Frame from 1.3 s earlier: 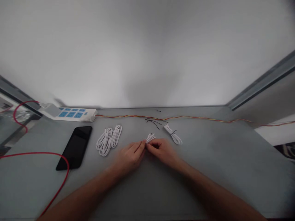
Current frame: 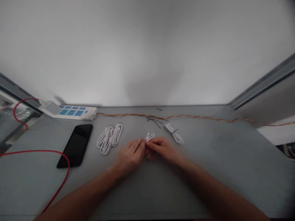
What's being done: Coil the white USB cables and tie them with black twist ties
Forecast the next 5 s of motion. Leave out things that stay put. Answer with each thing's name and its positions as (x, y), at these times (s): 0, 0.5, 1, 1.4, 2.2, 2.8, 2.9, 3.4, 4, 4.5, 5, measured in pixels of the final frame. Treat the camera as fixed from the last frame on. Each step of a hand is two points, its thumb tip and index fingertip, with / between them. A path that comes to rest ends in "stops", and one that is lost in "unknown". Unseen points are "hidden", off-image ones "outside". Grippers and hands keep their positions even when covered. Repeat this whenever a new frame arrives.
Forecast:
white USB cable: (147, 139) (150, 134) (150, 134) (162, 128) (168, 130) stops
white USB cable: (117, 134) (117, 134) (117, 134) (118, 129) (141, 142) (144, 143) (145, 143) stops
left hand: (143, 148)/(148, 140) (144, 148)/(150, 136) (144, 150)/(149, 135) (130, 138)/(130, 130) (137, 141)/(138, 135) (135, 141)/(135, 140) (133, 141)/(134, 137) (128, 140)/(133, 131) (126, 140)/(132, 133) (129, 136)/(132, 131) (126, 138)/(128, 132)
right hand: (145, 143)/(145, 151) (148, 139)/(145, 142) (150, 135)/(148, 134) (163, 132)/(162, 133) (149, 143)/(143, 139) (150, 147)/(151, 146) (151, 146)/(153, 146) (155, 140)/(154, 142) (159, 135)/(159, 137) (151, 144)/(155, 141) (161, 136)/(160, 135)

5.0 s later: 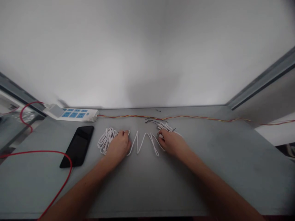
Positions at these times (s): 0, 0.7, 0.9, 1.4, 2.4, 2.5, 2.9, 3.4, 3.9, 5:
white USB cable: (146, 142) (145, 141) (144, 140) (143, 135) stops
left hand: (127, 139)/(129, 133) (133, 137)/(133, 129) (131, 131)/(133, 130) (129, 132)/(130, 128) (134, 140)/(139, 137) (134, 140)/(139, 137) (136, 142)/(138, 139) (135, 141)/(137, 139) (135, 142)/(136, 140) (136, 144)/(137, 142)
right hand: (160, 137)/(159, 136) (156, 131)/(156, 134) (158, 130)/(158, 137) (156, 134)/(152, 131) (153, 139)/(149, 137) (153, 139)/(149, 137) (153, 139)/(151, 137) stops

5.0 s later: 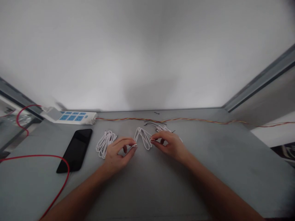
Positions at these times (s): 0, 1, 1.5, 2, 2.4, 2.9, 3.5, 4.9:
white USB cable: (142, 138) (141, 137) (142, 140) (143, 144) (144, 140) (143, 142) (144, 142) (141, 138)
left hand: (134, 147)/(135, 145) (130, 139)/(129, 135) (132, 140)/(130, 142) (135, 149)/(133, 141) (139, 148)/(130, 145) (142, 149)/(141, 141) (145, 148)/(136, 148) (143, 145)/(144, 143)
right hand: (152, 141)/(151, 140) (153, 137)/(152, 134) (152, 138)/(152, 136) (149, 151)/(155, 145) (147, 144)/(152, 139) (144, 146)/(153, 141) (145, 144)/(156, 144) (143, 146)/(152, 139)

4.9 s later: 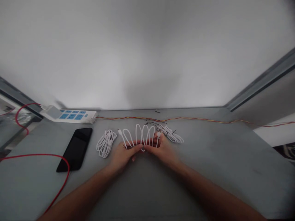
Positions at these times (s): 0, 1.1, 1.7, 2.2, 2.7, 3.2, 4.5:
white USB cable: (142, 137) (143, 137) (143, 136) (143, 136) (143, 135) (143, 135) (140, 144)
right hand: (144, 145)/(153, 139) (146, 144)/(154, 138) (146, 142)/(155, 136) (147, 142)/(155, 136) (147, 141)/(156, 136) (147, 141)/(156, 136) (143, 149)/(140, 139)

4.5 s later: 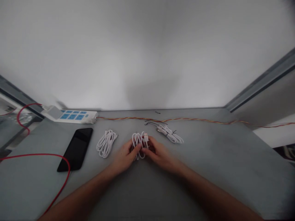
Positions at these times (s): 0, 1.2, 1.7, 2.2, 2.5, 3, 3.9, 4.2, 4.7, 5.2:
white USB cable: (140, 144) (135, 145) (138, 144) (141, 144) (142, 145) (146, 145) (148, 144) (147, 147) (149, 154) (147, 153)
black twist tie: (154, 125) (154, 125) (154, 130) (145, 134) (148, 140) hidden hidden hidden hidden (146, 155)
right hand: (143, 149)/(140, 139) (158, 133)/(155, 126) (158, 134)/(158, 133) (152, 137)/(151, 138) (147, 142)/(149, 138) (142, 149)/(144, 154) (142, 148)/(143, 151) (145, 145)/(147, 149) (148, 149)/(148, 153) (146, 153)/(146, 157)

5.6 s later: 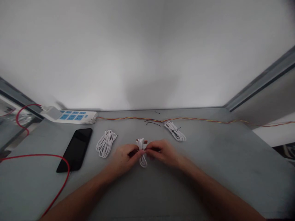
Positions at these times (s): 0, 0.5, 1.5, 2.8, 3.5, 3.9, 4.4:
white USB cable: (142, 152) (164, 133) stops
white USB cable: (108, 144) (109, 141) (139, 149) (136, 138) (134, 141) (136, 144) (137, 149)
black twist tie: (143, 151) (151, 145) (166, 134) stops
left hand: (143, 151)/(140, 155) (127, 140)/(125, 133) (138, 149)/(139, 139) (133, 143)/(133, 142) (129, 143)/(128, 143) (133, 143)/(131, 144) (135, 148)/(133, 146)
right hand: (145, 152)/(145, 156) (164, 131)/(164, 131) (152, 145)/(146, 139) (150, 136)/(148, 138) (151, 134)/(149, 139) (156, 129)/(151, 133) (147, 141)/(151, 151)

